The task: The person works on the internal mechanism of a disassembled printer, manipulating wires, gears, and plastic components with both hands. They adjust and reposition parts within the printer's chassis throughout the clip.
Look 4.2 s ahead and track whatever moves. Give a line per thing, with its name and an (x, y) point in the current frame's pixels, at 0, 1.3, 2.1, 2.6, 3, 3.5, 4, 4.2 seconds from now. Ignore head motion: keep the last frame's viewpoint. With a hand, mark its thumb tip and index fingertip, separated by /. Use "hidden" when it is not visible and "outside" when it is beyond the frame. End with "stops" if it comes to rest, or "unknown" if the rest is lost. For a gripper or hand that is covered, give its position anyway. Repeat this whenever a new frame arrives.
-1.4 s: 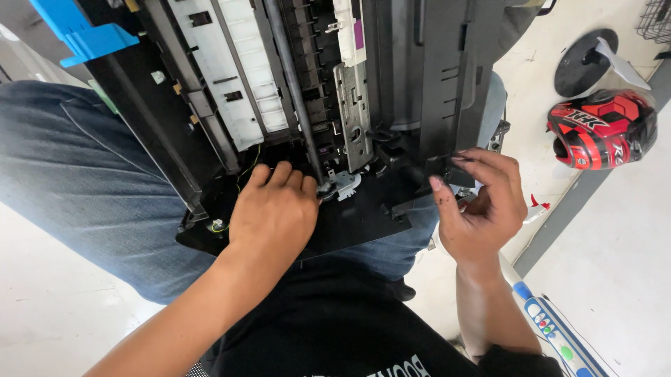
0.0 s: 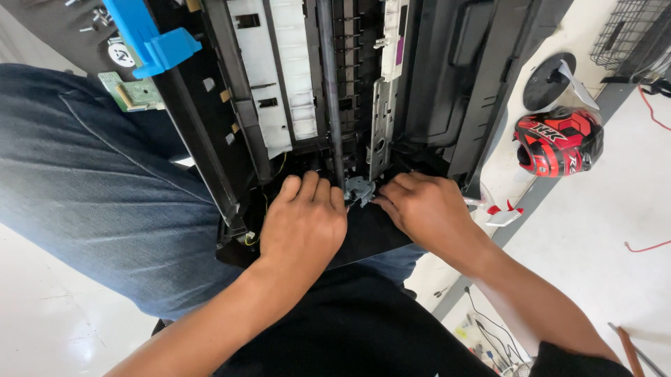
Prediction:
metal roller assembly with bracket and motor: (361, 110) (358, 110) (355, 103) (353, 103) (351, 104) (359, 86) (363, 63) (364, 64)
left hand: (340, 203)/(325, 203) (335, 200)/(323, 201) (303, 198)/(312, 186) (304, 206)/(311, 195) (305, 199)/(310, 190) (306, 208)/(312, 197) (317, 209)/(318, 203) (313, 212)/(315, 203)
right hand: (380, 200)/(385, 195) (371, 195)/(370, 192) (365, 195)/(367, 192) (367, 198)/(368, 189) (363, 196)/(366, 187) (364, 185)/(362, 166) (329, 63)/(341, 38) (327, 63)/(343, 38)

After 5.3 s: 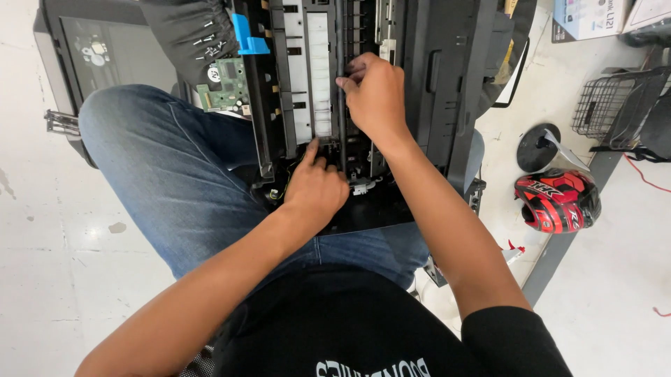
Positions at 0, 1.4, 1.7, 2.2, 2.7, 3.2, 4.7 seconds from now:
metal roller assembly with bracket and motor: (361, 94) (358, 114) (363, 113) (363, 114) stops
right hand: (339, 81)/(348, 72) (349, 102)/(349, 87) (384, 178)/(388, 183) (375, 171)/(389, 179) (376, 171)/(383, 176) (377, 189)/(372, 181) (377, 195)/(370, 182)

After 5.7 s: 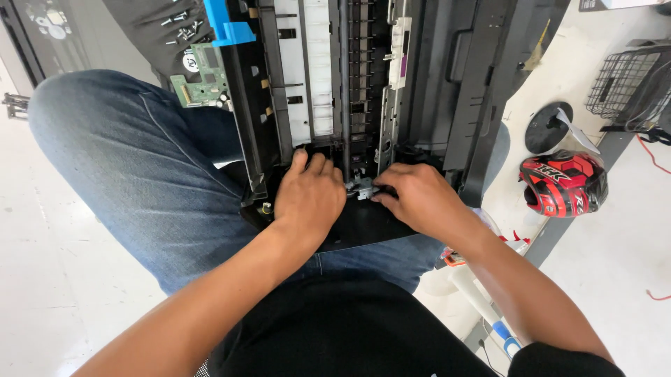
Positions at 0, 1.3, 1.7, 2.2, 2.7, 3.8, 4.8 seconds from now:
metal roller assembly with bracket and motor: (369, 107) (371, 112) (369, 106) (372, 77) (374, 78) (370, 110) (364, 125)
left hand: (318, 195)/(326, 181) (345, 194)/(334, 188) (333, 190)/(326, 181) (318, 201)/(326, 193) (327, 207)/(334, 197) (319, 190)/(326, 182) (231, 212)/(217, 167)
right hand: (377, 196)/(375, 185) (381, 192)/(377, 184) (376, 193)/(376, 184) (382, 194)/(385, 194) (390, 196)/(390, 194) (382, 198)/(382, 189) (334, 200)/(332, 162)

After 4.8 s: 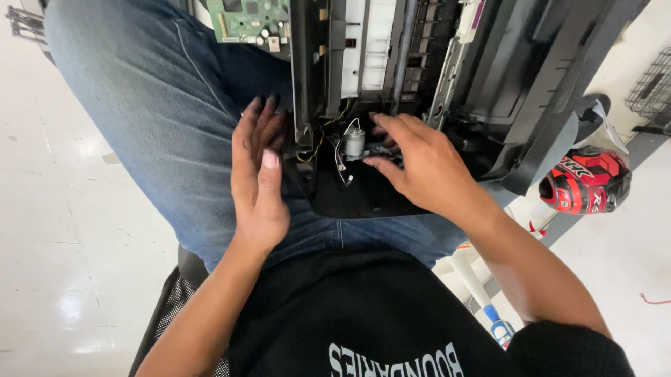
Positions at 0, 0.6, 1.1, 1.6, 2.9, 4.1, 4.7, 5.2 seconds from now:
black open printer chassis: (419, 52) (422, 91) (425, 84) (421, 48) (422, 45) (405, 57) (404, 49) (417, 25)
metal roller assembly with bracket and motor: (419, 79) (427, 108) (431, 99) (446, 69) (442, 58) (482, 93) (431, 78) (439, 62)
left hand: (270, 158)/(254, 106) (294, 145)/(300, 96) (293, 134)/(308, 92) (276, 131)/(290, 89) (280, 127)/(291, 91) (404, 170)/(388, 151) (364, 147)/(366, 158) (392, 150)/(392, 138)
right hand: (371, 161)/(375, 119) (368, 161)/(364, 132) (375, 159)/(372, 136) (390, 153)/(374, 124) (372, 147)/(373, 147) (530, 159)/(544, 163) (549, 167)/(548, 173) (553, 172)/(547, 176)

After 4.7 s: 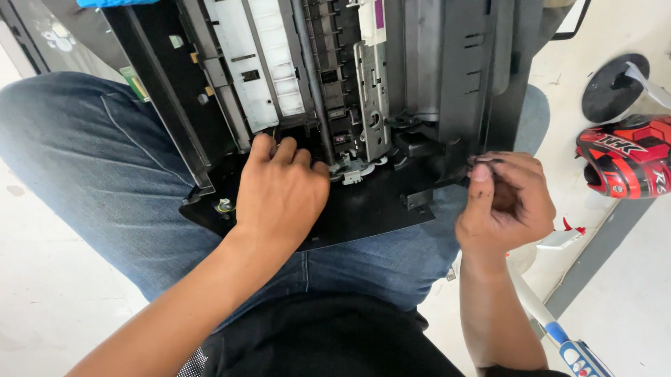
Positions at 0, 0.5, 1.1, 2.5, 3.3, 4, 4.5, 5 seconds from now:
black open printer chassis: (330, 68) (329, 47) (330, 28) (328, 22) (335, 30) (328, 33) (313, 28) (328, 7)
metal roller assembly with bracket and motor: (344, 92) (344, 75) (342, 43) (336, 38) (342, 36) (340, 49) (333, 35) (342, 38)
left hand: (298, 175)/(301, 186) (325, 173)/(323, 161) (361, 119)/(339, 110) (338, 130)/(336, 133) (339, 123)/(349, 111) (329, 118)/(343, 107) outside outside
right hand: (485, 164)/(490, 170) (489, 169)/(488, 174) (494, 158)/(492, 159) (371, 162)/(383, 93) (359, 163)/(365, 137) (341, 166)/(353, 143) (355, 67)/(372, 52) outside

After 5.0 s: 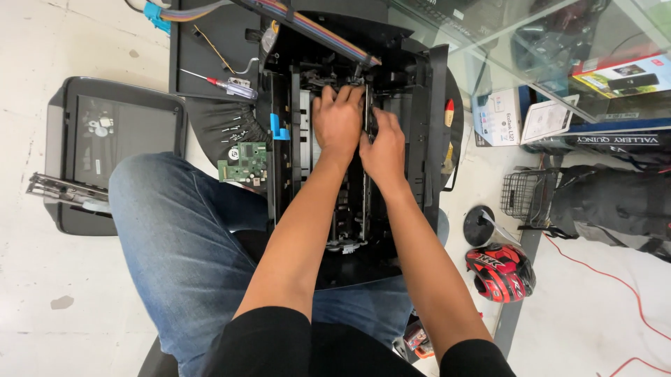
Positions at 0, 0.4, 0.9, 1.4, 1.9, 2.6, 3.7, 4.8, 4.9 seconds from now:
left hand: (361, 98)/(361, 90) (360, 97)/(361, 92) (362, 93)/(361, 92) (361, 92)/(360, 89) (358, 96)/(348, 72) (360, 95)/(355, 59) (359, 93)/(347, 62) (363, 94)/(359, 84) (360, 87)/(359, 85)

